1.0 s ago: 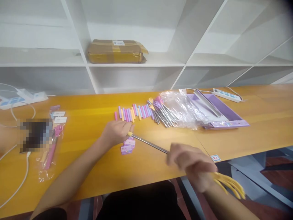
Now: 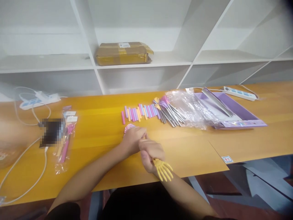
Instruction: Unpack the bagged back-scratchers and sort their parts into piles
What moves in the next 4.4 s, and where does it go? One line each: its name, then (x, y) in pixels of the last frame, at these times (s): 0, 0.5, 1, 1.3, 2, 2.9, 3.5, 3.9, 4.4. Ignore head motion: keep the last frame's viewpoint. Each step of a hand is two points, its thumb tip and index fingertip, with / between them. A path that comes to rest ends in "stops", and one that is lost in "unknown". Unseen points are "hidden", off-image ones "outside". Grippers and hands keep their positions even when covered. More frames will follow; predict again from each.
yellow-claw metal back-scratcher: (154, 160) (169, 165) (155, 166) (154, 172) (185, 121) (171, 114) (173, 112) stops
yellow handle grip: hidden hidden hidden (141, 147) (110, 110) (120, 115) stops
pink-claw metal back-scratcher: (69, 136) (69, 136) (69, 136) (69, 136) (69, 136) (69, 133) (69, 130) (120, 121) (130, 120)
pink handle grip: (65, 150) (65, 150) (65, 150) (65, 150) (65, 150) hidden (66, 143) (120, 130) hidden
clear plastic bag: (66, 144) (66, 144) (66, 144) (66, 144) (66, 144) (70, 130) (69, 134) (120, 124) (128, 128)
pink and purple label card: (71, 119) (71, 119) (71, 119) (71, 119) (71, 119) (75, 120) (81, 113) (124, 109) (129, 109)
left hand: (145, 138)/(140, 139) (147, 137)/(146, 142) (141, 135)/(138, 140) (145, 137)/(138, 141) (111, 114)/(108, 112) (79, 120)/(68, 116) (76, 114)/(78, 113) (121, 109)/(118, 109) (131, 115)/(128, 109)
right hand: (142, 151)/(153, 160) (149, 152)/(165, 163) (139, 166)/(144, 166) (142, 165)/(150, 170) (178, 118)/(178, 124) (174, 107)/(173, 107) (173, 105)/(170, 107) (130, 116)/(129, 111) (132, 111)/(129, 110)

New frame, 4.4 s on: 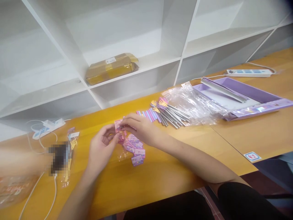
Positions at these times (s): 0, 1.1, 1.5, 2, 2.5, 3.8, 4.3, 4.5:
yellow-claw metal back-scratcher: (172, 111) (172, 111) (172, 111) (172, 111) (172, 111) (172, 111) (171, 133) (171, 131)
pink-claw metal back-scratcher: (121, 137) (117, 144) (120, 144) (113, 139) (117, 139) (117, 148) (115, 144) (116, 145)
pink handle grip: hidden hidden hidden (115, 152) (118, 150) (114, 160) (114, 157) (114, 158)
clear plastic bag: (122, 145) (120, 146) (122, 144) (115, 137) (116, 137) (196, 82) (189, 101) (189, 101)
pink and purple label card: (120, 126) (123, 133) (123, 134) (133, 126) (134, 146) stops
left hand: (121, 133)/(119, 126) (120, 139)/(120, 132) (121, 140)/(121, 132) (116, 133)/(115, 128) (117, 131)/(114, 126) (117, 152)/(120, 159) (115, 149)/(118, 155) (116, 150)/(118, 156)
right hand: (122, 128)/(120, 127) (132, 121)/(129, 126) (128, 130)/(128, 131) (134, 122)/(137, 125) (121, 140)/(117, 133) (185, 64)/(184, 71) (169, 137)/(169, 137) (172, 131)/(172, 133)

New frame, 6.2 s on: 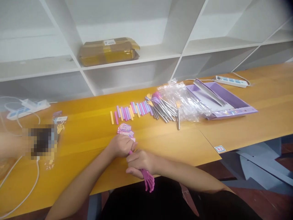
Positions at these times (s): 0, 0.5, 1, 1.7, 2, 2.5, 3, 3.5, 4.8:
pink-claw metal back-scratcher: (144, 172) (192, 175) (174, 99) (158, 105) (158, 107) (160, 105) (160, 105) hidden hidden
pink handle grip: (133, 147) (90, 118) (111, 117) stops
yellow-claw metal back-scratcher: (58, 135) (58, 135) (58, 135) (58, 135) (58, 135) (56, 147) (72, 128) hidden hidden
clear plastic bag: (55, 144) (55, 144) (55, 144) (55, 144) (55, 144) (53, 152) (75, 123) (115, 118) (122, 119)
pink and purple label card: (61, 119) (61, 119) (61, 119) (61, 119) (61, 119) (62, 122) (86, 112) (115, 110) (124, 117)
left hand: (135, 143)/(127, 150) (95, 118)/(94, 122) (107, 119)/(104, 114) (112, 124)/(112, 117) (112, 124)/(113, 117) (71, 125)/(61, 123) (82, 111)/(84, 114) (115, 116)/(117, 123) (120, 120)/(123, 123)
right hand: (125, 175)/(138, 173) (194, 189)/(191, 182) (165, 93)/(173, 99) (150, 100)/(154, 97) (151, 101)/(154, 98) (157, 111)/(157, 112) (148, 111)/(147, 115) (123, 111)/(123, 109) (133, 105)/(134, 108)

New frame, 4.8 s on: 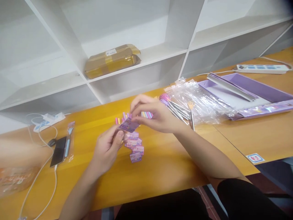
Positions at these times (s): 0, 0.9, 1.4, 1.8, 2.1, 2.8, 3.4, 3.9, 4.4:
yellow-claw metal back-scratcher: (192, 117) (192, 117) (192, 117) (192, 117) (186, 115) (201, 111) (176, 108) (176, 123) (176, 123)
yellow-claw metal back-scratcher: hidden (131, 119) (143, 131) (144, 127) (145, 126) (147, 131) (143, 126) (150, 137) (145, 168)
yellow handle grip: hidden (126, 136) (135, 139) (137, 134) (138, 133) (138, 140) (136, 136) (134, 143) (133, 149)
clear plastic bag: (123, 132) (131, 95) (182, 91) (198, 89) (192, 99) hidden hidden hidden hidden
pink and purple label card: (130, 125) (135, 158) stops
left hand: (122, 131)/(126, 133) (132, 141)/(132, 141) (140, 138)/(141, 145) (139, 134)/(143, 140) (140, 134)/(144, 139) (141, 138)/(145, 143) (140, 135)/(143, 137) (142, 141)/(140, 144) (141, 139)/(131, 146)
right hand: (133, 116)/(135, 119) (127, 55)/(127, 66) unknown

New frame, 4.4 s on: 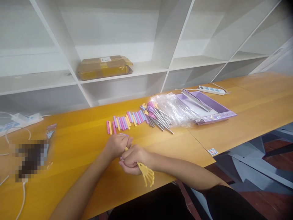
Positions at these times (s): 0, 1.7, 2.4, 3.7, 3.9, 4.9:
yellow-claw metal back-scratcher: (138, 164) (160, 110) (153, 106) stops
yellow handle grip: (126, 149) (105, 129) stops
blue back-scratcher: (48, 141) (48, 141) (65, 137) (105, 138) (104, 136) (110, 151)
clear plastic bag: (47, 147) (47, 147) (67, 139) (108, 150) (108, 149) (112, 165)
pink and purple label card: (52, 127) (52, 127) (75, 119) (123, 114) (124, 117) (134, 127)
right hand: (119, 165)/(137, 162) (160, 113)/(162, 114) (155, 112)/(152, 112) (126, 117)/(127, 112) (127, 116)/(124, 115) (137, 116)/(138, 115)

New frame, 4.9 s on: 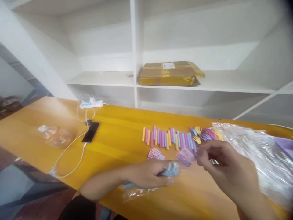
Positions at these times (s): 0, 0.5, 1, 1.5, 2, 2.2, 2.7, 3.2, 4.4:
blue back-scratcher: (156, 175) (146, 170) (136, 164) (148, 176) (194, 169) (201, 165) (181, 156) (185, 144) (184, 149)
clear plastic bag: (149, 183) (146, 177) (143, 168) (162, 171) (210, 156) (231, 149) (247, 147) (290, 140) (263, 157)
pink and purple label card: (186, 156) (184, 154) (236, 211) hidden hidden hidden hidden hidden hidden
right hand: (200, 150)/(201, 150) (188, 146)/(187, 151) (242, 204)/(238, 210) (174, 169)/(168, 166) (247, 145)/(220, 141) (284, 132)/(255, 123) (250, 137)/(234, 134) outside (211, 152)/(205, 143)

